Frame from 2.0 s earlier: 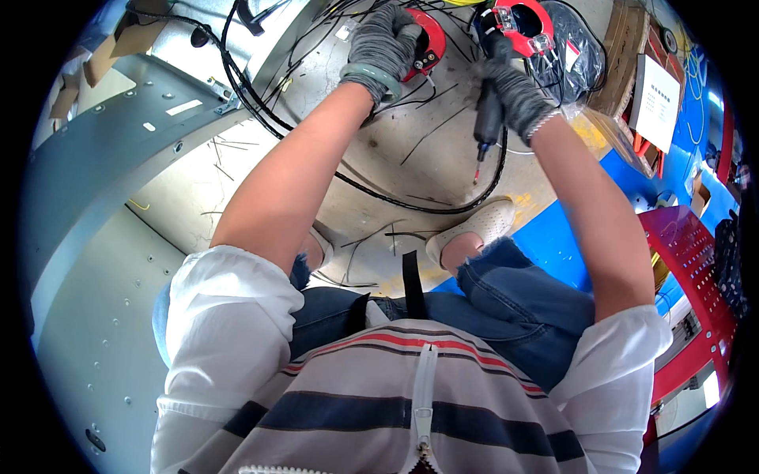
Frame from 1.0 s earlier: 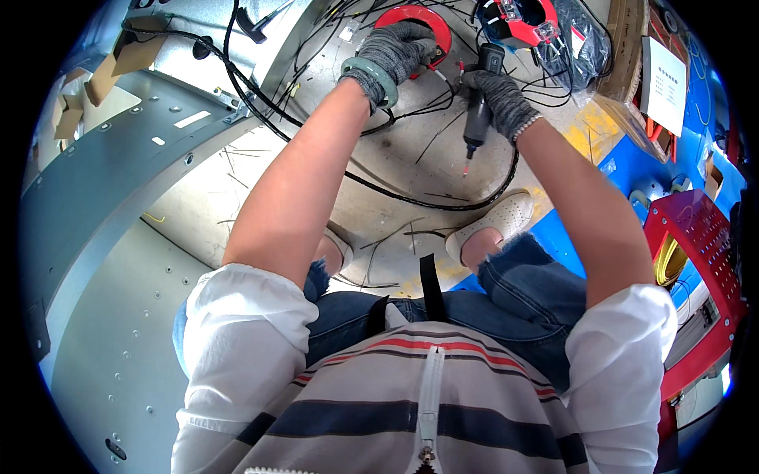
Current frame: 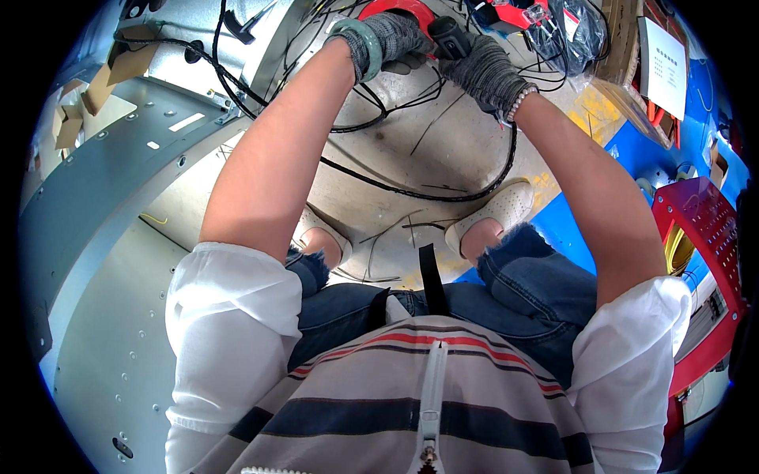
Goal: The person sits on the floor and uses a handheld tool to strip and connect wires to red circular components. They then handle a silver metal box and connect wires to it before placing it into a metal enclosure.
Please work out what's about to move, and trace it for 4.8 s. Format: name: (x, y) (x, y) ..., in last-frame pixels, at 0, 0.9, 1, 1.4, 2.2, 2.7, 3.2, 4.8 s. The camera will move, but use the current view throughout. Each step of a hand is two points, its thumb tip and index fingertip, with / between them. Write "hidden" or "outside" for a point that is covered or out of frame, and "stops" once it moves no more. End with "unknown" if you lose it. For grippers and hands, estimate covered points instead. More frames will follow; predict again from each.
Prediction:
black electric screwdriver: (458, 50) (476, 85) (478, 79) (493, 80) (489, 68) (482, 61) (486, 71) (453, 26)
red ring current transformer: (398, 19) (402, 18) (403, 17) (409, 17) (410, 27) (407, 30) (416, 32) (393, 23)
short black wrapped cable: (384, 114) (388, 115) (394, 116) (412, 121) (417, 119) (411, 117) (414, 120) (413, 110)
left hand: (435, 49)/(430, 52) (449, 46)/(446, 48) (449, 41)/(448, 44) (450, 36)/(449, 40) (451, 37)/(449, 41) (440, 30)/(441, 31) (442, 31)/(444, 33) (421, 29)/(421, 26)
right hand: (439, 66)/(447, 56) (449, 65)/(445, 62) (452, 62)/(448, 60) (464, 59)/(457, 61) (456, 51)/(459, 50) (450, 45)/(449, 35) (453, 47)/(457, 47) (434, 36)/(437, 20)

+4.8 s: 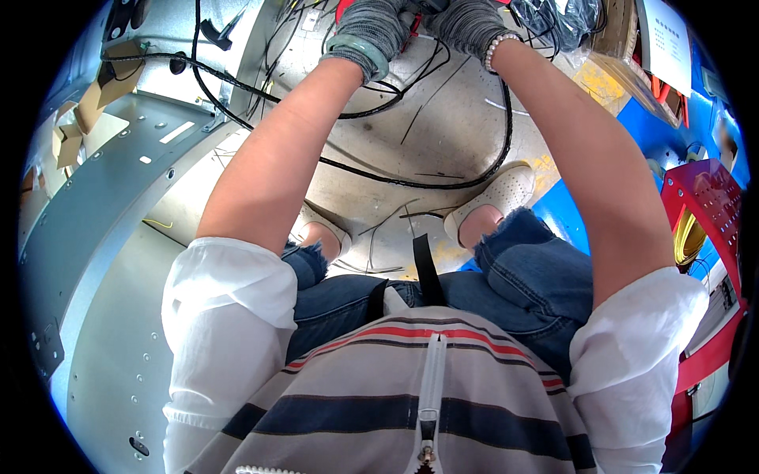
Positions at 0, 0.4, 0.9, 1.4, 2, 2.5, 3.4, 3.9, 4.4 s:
black electric screwdriver: (432, 7) outside outside outside outside outside outside outside outside
red ring current transformer: (370, 11) (378, 11) (390, 10) stops
left hand: (399, 14)/(400, 11) (417, 17)/(418, 10) (420, 25)/(418, 21) (423, 24)/(419, 19) (419, 32)/(419, 16) (437, 66)/(433, 33) (435, 67)/(435, 28) (433, 66)/(433, 30) (415, 62)/(427, 32)
right hand: (411, 20)/(415, 3) (434, 9)/(434, 0) outside outside outside outside (400, 5)/outside (403, 15)/outside outside

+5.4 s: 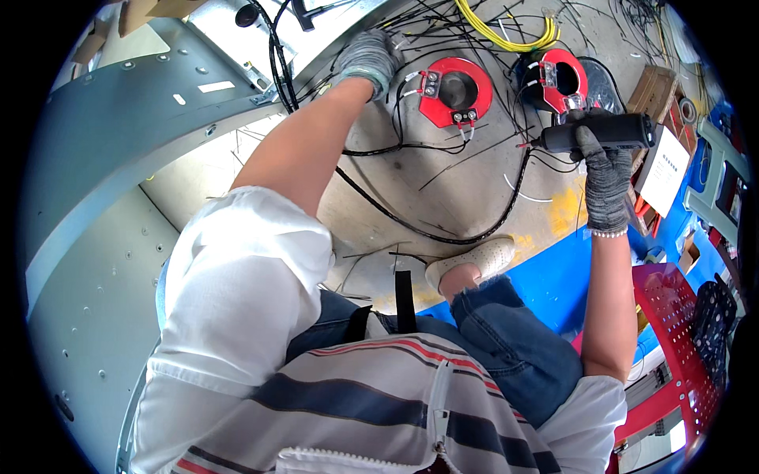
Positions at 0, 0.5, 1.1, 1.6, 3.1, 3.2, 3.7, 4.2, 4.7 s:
black electric screwdriver: (591, 134) (602, 101) (564, 107) (558, 109) (526, 127) (532, 117) (528, 122) (526, 122) (523, 125)
red ring current transformer: (455, 91) (455, 87) (455, 84) (452, 80) (468, 84) stops
left hand: (399, 50)/(383, 37) (463, 121)/(461, 95) (463, 126)/(463, 97) (465, 119)/(464, 102) (461, 110)/(463, 101) (463, 108)/(461, 101) stops
right hand: (580, 129)/(587, 114) (585, 98)/(583, 80) (532, 120)/(546, 95) (528, 120)/(543, 98) (480, 141)/(499, 111) (487, 133)/(507, 106) (488, 134)/(505, 107) (487, 135)/(502, 111) (489, 136)/(496, 124)

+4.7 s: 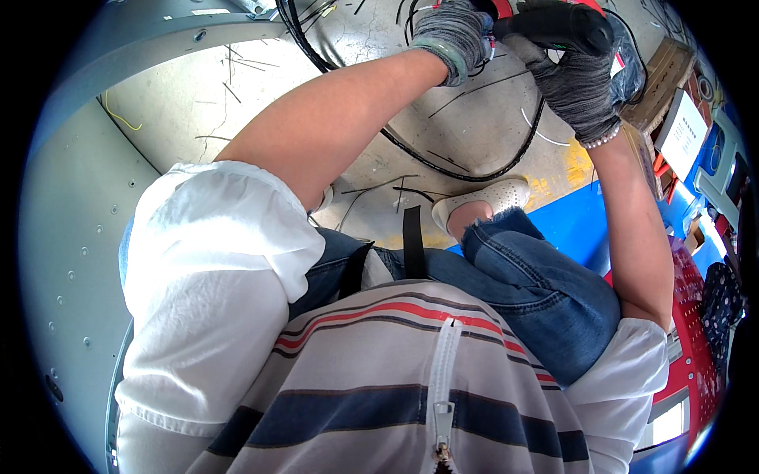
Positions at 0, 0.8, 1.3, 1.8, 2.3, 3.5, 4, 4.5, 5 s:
black electric screwdriver: (555, 30) (604, 49) (563, 144) (544, 145) (530, 137) outside (552, 4) (553, 16) (549, 12)
red ring current transformer: (485, 12) (474, 12) outside stops
left hand: (486, 31)/(480, 24) (455, 40)/(474, 21) (435, 3)/outside (429, 19)/(418, 7) outside unknown
right hand: (517, 38)/(526, 24) (581, 42)/(585, 33) (560, 161)/(564, 142) (536, 162)/(544, 148) (521, 156)/(530, 140) (549, 13)/(560, 11) (558, 25)/(572, 17) (552, 24)/(566, 11) (554, 29)/(572, 16)

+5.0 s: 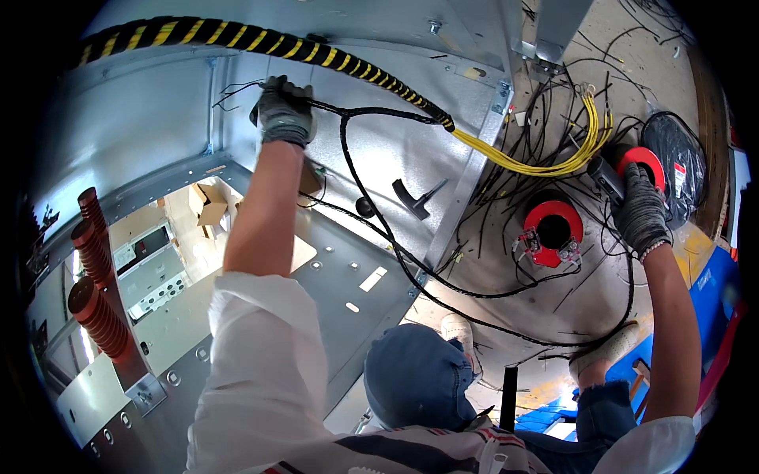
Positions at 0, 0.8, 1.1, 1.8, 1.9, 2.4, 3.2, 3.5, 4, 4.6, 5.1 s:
black electric screwdriver: (608, 180) (613, 171) (619, 171) (611, 163) (611, 162) (619, 167) (600, 265) stops
black cable with red-tipped wires: (296, 98) (267, 106) (273, 124) (269, 140) (269, 143) (412, 178) (341, 146) (461, 159) (533, 199) (607, 234) (639, 389)
left hand: (276, 82)/(283, 86) (256, 104)/(258, 104) (262, 136)/(255, 131) (261, 136)/(249, 142) (254, 142)/(246, 147) (460, 186)/(455, 168) (359, 188)/(364, 137) (503, 178)/(458, 153) (513, 173)/(466, 146) (477, 162)/(439, 144) (618, 400)/(632, 423)
right hand: (618, 199)/(627, 163) (628, 190)/(633, 154) (630, 190)/(637, 153) (624, 181)/(630, 150) (620, 179)/(626, 148) (625, 186)/(629, 168) (581, 272)/(582, 244) (453, 365)/(461, 339) (655, 442)/(621, 377) unknown

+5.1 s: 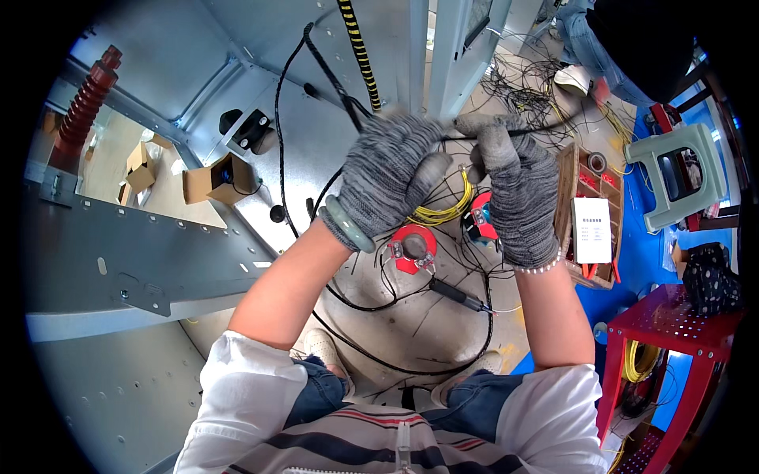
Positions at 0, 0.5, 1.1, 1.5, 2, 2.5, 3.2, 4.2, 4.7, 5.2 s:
black cable with red-tipped wires: (441, 139) (442, 157) (448, 164) (452, 158) (401, 149) (394, 150) (317, 138) (296, 143) (301, 130) (310, 128)
white printed cardboard box: (592, 230) (592, 230) (592, 230) (592, 230) (600, 231) (580, 204) (434, 178) (419, 139) (430, 148) (437, 168)
left hand: (441, 160)/(433, 121) (441, 176)/(433, 186) (424, 191)/(432, 191) (425, 185)/(429, 169) (411, 180)/(409, 170) (426, 149)/(420, 148) (385, 129)/(381, 145) (347, 101)/(378, 116) (356, 101)/(376, 120) (374, 118)/(365, 120)
right hand: (479, 132)/(466, 136) (462, 144)/(451, 139) (486, 134)/(476, 134) (512, 132)/(501, 119) (583, 219)/(610, 217) (589, 219)/(584, 222) (501, 185)/(492, 161) (482, 188)/(492, 167) (505, 174)/(504, 161) (504, 154)/(500, 156)

